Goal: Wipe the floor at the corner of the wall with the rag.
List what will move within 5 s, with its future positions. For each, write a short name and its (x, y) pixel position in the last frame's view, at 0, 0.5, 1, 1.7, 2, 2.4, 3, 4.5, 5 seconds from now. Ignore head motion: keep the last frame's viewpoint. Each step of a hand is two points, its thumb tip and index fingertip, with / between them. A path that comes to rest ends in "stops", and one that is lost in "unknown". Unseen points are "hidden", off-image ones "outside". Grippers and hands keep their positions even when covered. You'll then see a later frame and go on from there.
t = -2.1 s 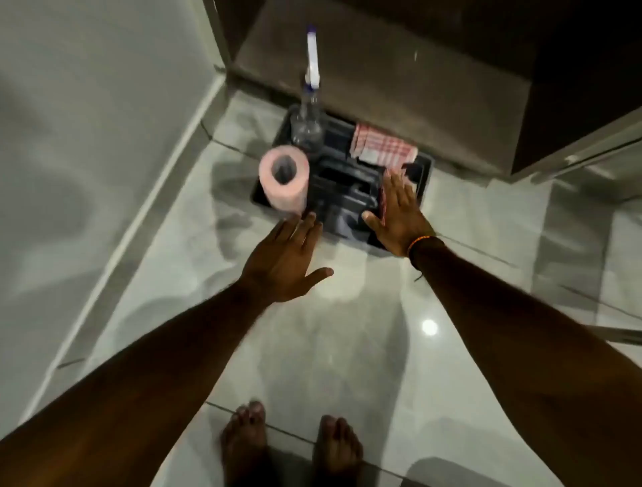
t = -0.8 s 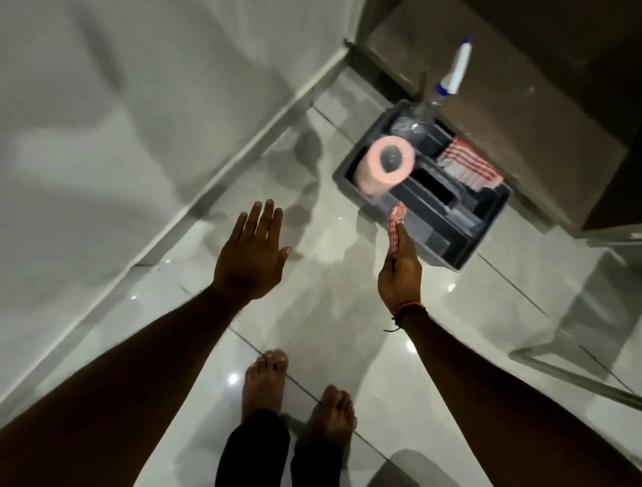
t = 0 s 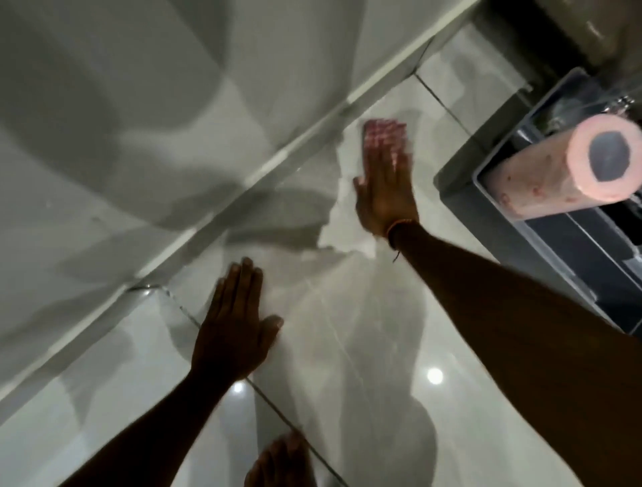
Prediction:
red and white checked rag: (385, 144) (353, 137) (396, 99) (302, 178) (227, 244) (199, 268) (269, 212) (337, 152) (339, 152)
left hand: (276, 314)/(252, 271) (276, 312)/(251, 269) (278, 310)/(251, 268) (251, 336)/(224, 291) (244, 348)/(212, 305) (242, 356)/(211, 313) (249, 337)/(209, 297) (271, 301)/(224, 269) (271, 302)/(224, 268)
right hand: (360, 177)/(377, 141) (329, 174)/(338, 141) (377, 129)/(388, 93) (282, 215)/(290, 178) (229, 280)/(213, 246) (196, 311)/(184, 268) (249, 272)/(253, 215) (317, 198)/(318, 150) (315, 207)/(319, 152)

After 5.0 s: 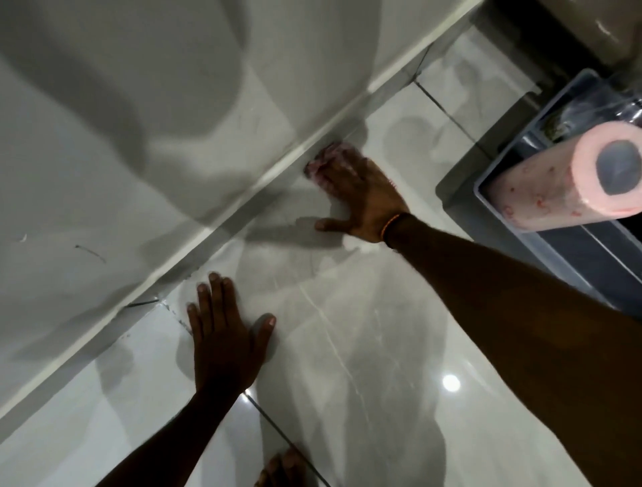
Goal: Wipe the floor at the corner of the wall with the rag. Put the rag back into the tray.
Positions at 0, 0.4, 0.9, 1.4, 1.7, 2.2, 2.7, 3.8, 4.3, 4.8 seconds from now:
red and white checked rag: (335, 165) (375, 129) (399, 114) (409, 99) (337, 162) (403, 104) (231, 260) (363, 137) (196, 290) (573, 381)
left hand: (268, 316)/(222, 283) (267, 316)/(222, 283) (269, 315)/(222, 283) (267, 316)/(221, 282) (267, 321)/(224, 283) (266, 319)/(223, 283) (247, 338)/(213, 296) (247, 334)/(211, 297) (233, 379)/(202, 328) (480, 455)/(412, 330)
right hand: (310, 221)/(316, 165) (319, 176)/(355, 130) (350, 144)/(389, 105) (368, 131)/(398, 93) (301, 225)/(322, 164) (357, 126)/(396, 98) (210, 339)/(212, 266) (316, 182)/(352, 138) (208, 305)/(174, 289) (612, 486)/(569, 371)

